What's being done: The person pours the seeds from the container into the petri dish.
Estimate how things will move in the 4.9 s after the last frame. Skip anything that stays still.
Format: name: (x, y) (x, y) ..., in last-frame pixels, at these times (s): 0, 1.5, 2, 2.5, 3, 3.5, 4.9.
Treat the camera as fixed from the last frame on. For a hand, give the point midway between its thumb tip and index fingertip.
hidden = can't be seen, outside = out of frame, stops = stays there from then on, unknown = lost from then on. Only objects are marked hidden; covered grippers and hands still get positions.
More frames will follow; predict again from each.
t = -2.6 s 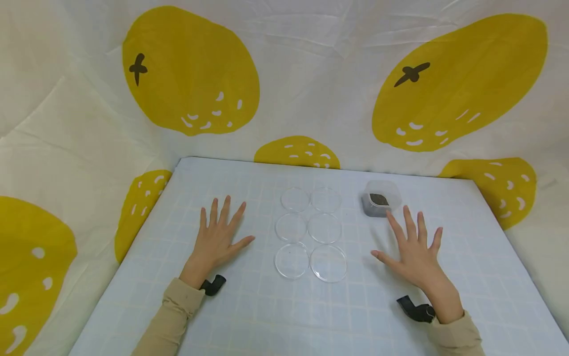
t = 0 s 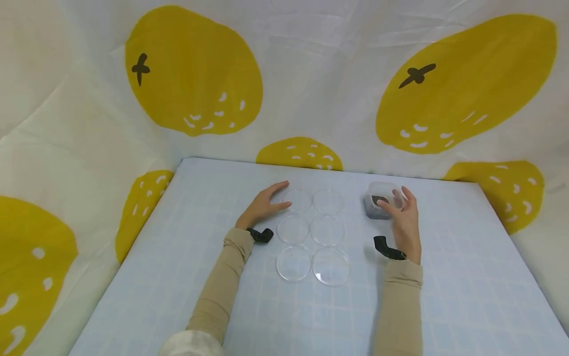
clear plastic seed container: (381, 201) (381, 182) (350, 169) (326, 174) (322, 178) stops
right hand: (394, 195) (382, 183) (350, 168) (326, 173) (318, 175) stops

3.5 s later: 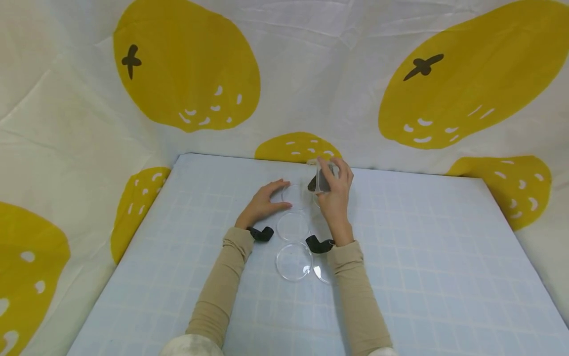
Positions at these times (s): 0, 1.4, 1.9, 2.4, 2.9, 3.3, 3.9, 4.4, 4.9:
clear plastic seed container: (322, 177) (321, 178) (321, 178) (321, 179) (320, 178) (320, 178) (321, 177) (321, 176) (352, 170)
right hand: (319, 174) (321, 175) (322, 174) (321, 173) (319, 173) (321, 174) (322, 174) (323, 170) (355, 170)

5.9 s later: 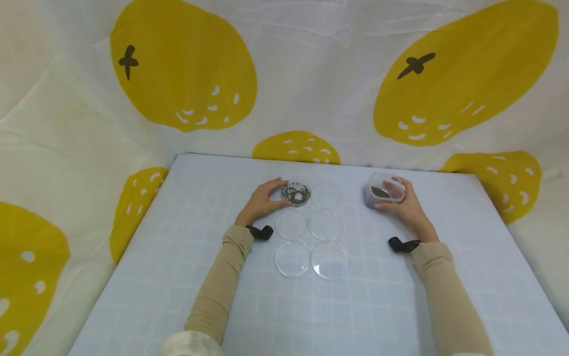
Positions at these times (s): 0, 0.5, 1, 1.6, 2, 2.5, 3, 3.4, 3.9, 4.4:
clear petri dish lid: (325, 195) (325, 195) (325, 195) (325, 195) (326, 196) (326, 192) (316, 186) (303, 183) (294, 187) (293, 189)
right hand: (387, 191) (392, 187) (384, 150) (334, 187) (331, 195) (327, 189) (316, 183) (303, 180) (289, 185) (285, 191)

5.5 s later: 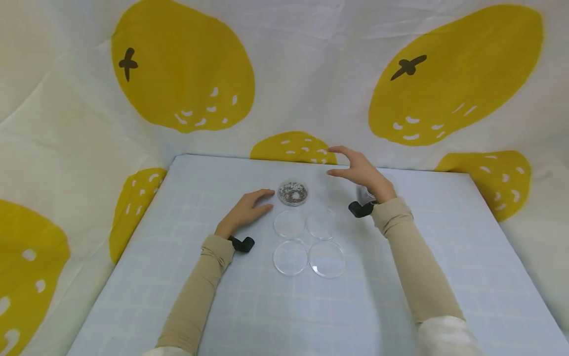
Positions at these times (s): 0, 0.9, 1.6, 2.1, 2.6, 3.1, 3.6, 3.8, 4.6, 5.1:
clear plastic seed container: (372, 193) (372, 193) (376, 191) (378, 190) (381, 182) (366, 170) (340, 181) (330, 185) (314, 194) (310, 197)
left hand: (272, 199) (279, 223) stops
right hand: (329, 160) (409, 173) (384, 190) (381, 192) (383, 183) (368, 171) (340, 181) (331, 185) (312, 193) (310, 197)

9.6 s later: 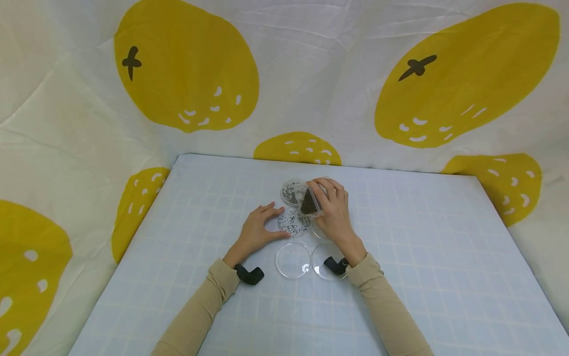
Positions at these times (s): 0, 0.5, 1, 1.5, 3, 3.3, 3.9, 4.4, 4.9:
clear plastic seed container: (310, 201) (308, 201) (307, 201) (312, 199) (376, 188) (376, 193) stops
right hand: (317, 196) (311, 195) (310, 195) (316, 194) (379, 188) (380, 191) (386, 191) (391, 184) (335, 210)

